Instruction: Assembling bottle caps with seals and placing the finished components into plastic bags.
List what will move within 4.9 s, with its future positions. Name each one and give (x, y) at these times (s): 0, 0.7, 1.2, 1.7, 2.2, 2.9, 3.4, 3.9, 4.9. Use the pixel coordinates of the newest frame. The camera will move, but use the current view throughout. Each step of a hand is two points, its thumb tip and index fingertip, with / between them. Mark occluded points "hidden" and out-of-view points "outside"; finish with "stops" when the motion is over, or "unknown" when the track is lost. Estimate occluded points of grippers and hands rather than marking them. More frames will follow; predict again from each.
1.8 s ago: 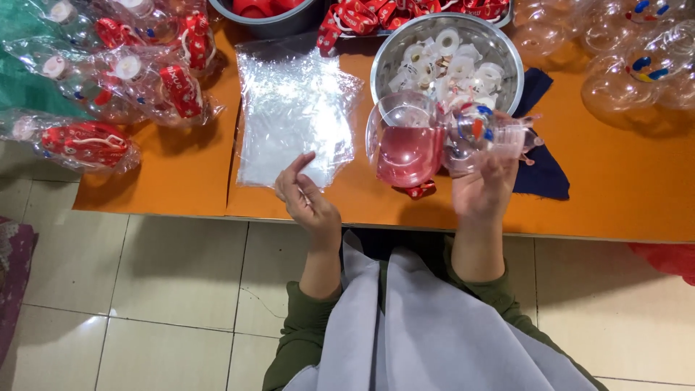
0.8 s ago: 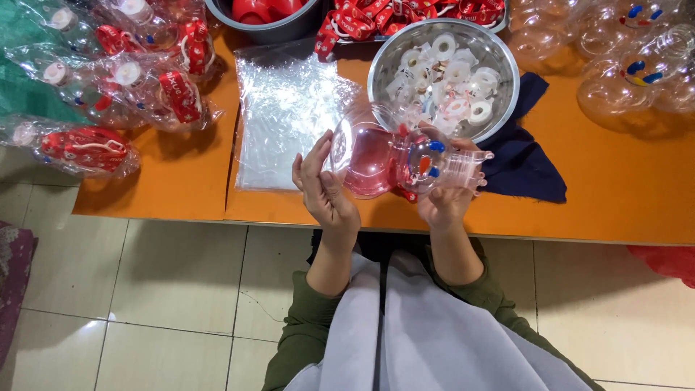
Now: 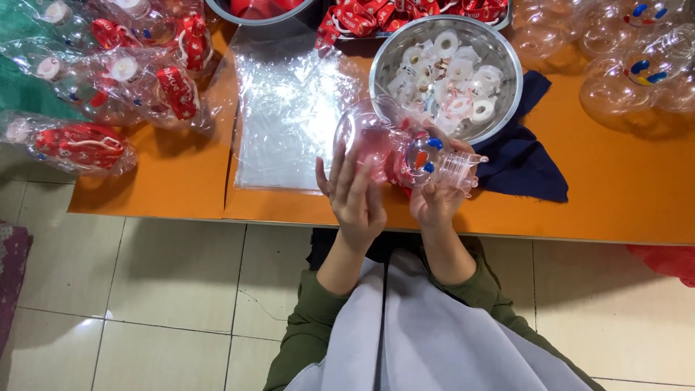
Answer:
clear bear-shaped bottle with pink cap: (400, 152) (404, 152) (403, 151) (415, 148) (391, 161) (332, 155) (334, 149) (355, 159) (350, 146)
clear plastic bag: (299, 98) (345, 91) (359, 97) (358, 112) (324, 115) (285, 132) (319, 131) (351, 147) (357, 141)
left hand: (374, 180)/(376, 158) (339, 172)/(337, 150) (349, 173)/(335, 152) (395, 206)/(385, 177) (319, 190)/(343, 141) (317, 175)/(305, 147) (381, 188)/(349, 164) (276, 182)/(308, 138) (343, 170)/(365, 156)
right hand: (428, 187)/(458, 142) (429, 183)/(462, 152) (418, 184)/(460, 159) (436, 183)/(476, 155) (430, 193)/(453, 161) (365, 190)/(391, 167) (370, 186)/(389, 171) (381, 197)/(406, 177) (371, 156)/(381, 123)

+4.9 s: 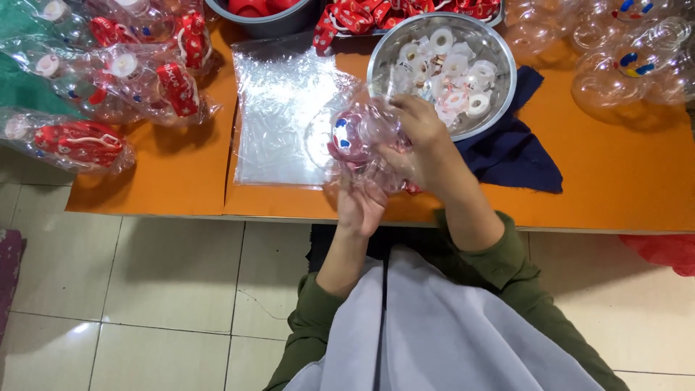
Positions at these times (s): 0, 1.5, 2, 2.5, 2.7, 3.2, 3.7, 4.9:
clear plastic bag: (358, 133) (356, 125) (356, 122) (350, 118) stops
red patterned strap with white cord: (413, 187) (413, 187) (413, 187) (413, 187) (413, 187) (413, 153) (434, 157) (409, 169)
left hand: (344, 163)/(366, 149) (357, 170)/(387, 156) (356, 169)/(391, 158) (401, 187)/(407, 177) (416, 187)/(413, 166) (419, 190)/(414, 178) (408, 194)/(412, 181) (397, 177)/(388, 161)
right hand: (374, 145)/(383, 112) (349, 121)/(332, 97) (376, 122)/(367, 89) (438, 168)/(433, 163) (422, 165)/(427, 151) (399, 166)/(416, 153) (427, 163)/(429, 152) (416, 176)/(416, 158)

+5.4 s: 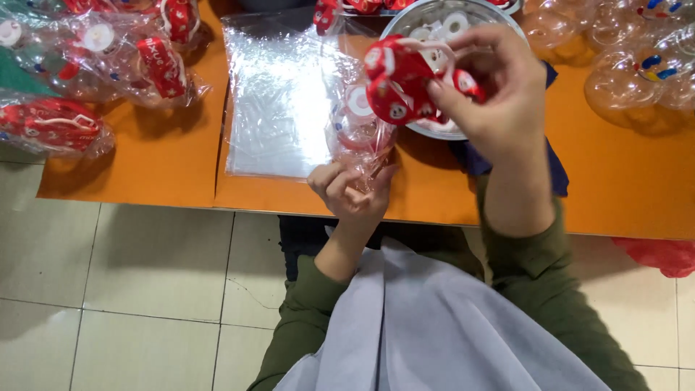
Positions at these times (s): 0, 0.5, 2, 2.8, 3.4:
red patterned strap with white cord: (407, 80) (368, 108) (363, 147) (366, 163) (370, 159)
left hand: (393, 167)/(354, 173) (377, 155)/(367, 159) (394, 172)/(395, 184) (396, 181)/(390, 191) (315, 129)/(304, 99)
right hand: (432, 82)/(454, 49) (391, 91)/(364, 48) (366, 129)/(356, 118) (384, 169)/(375, 166) (449, 159)/(436, 105)

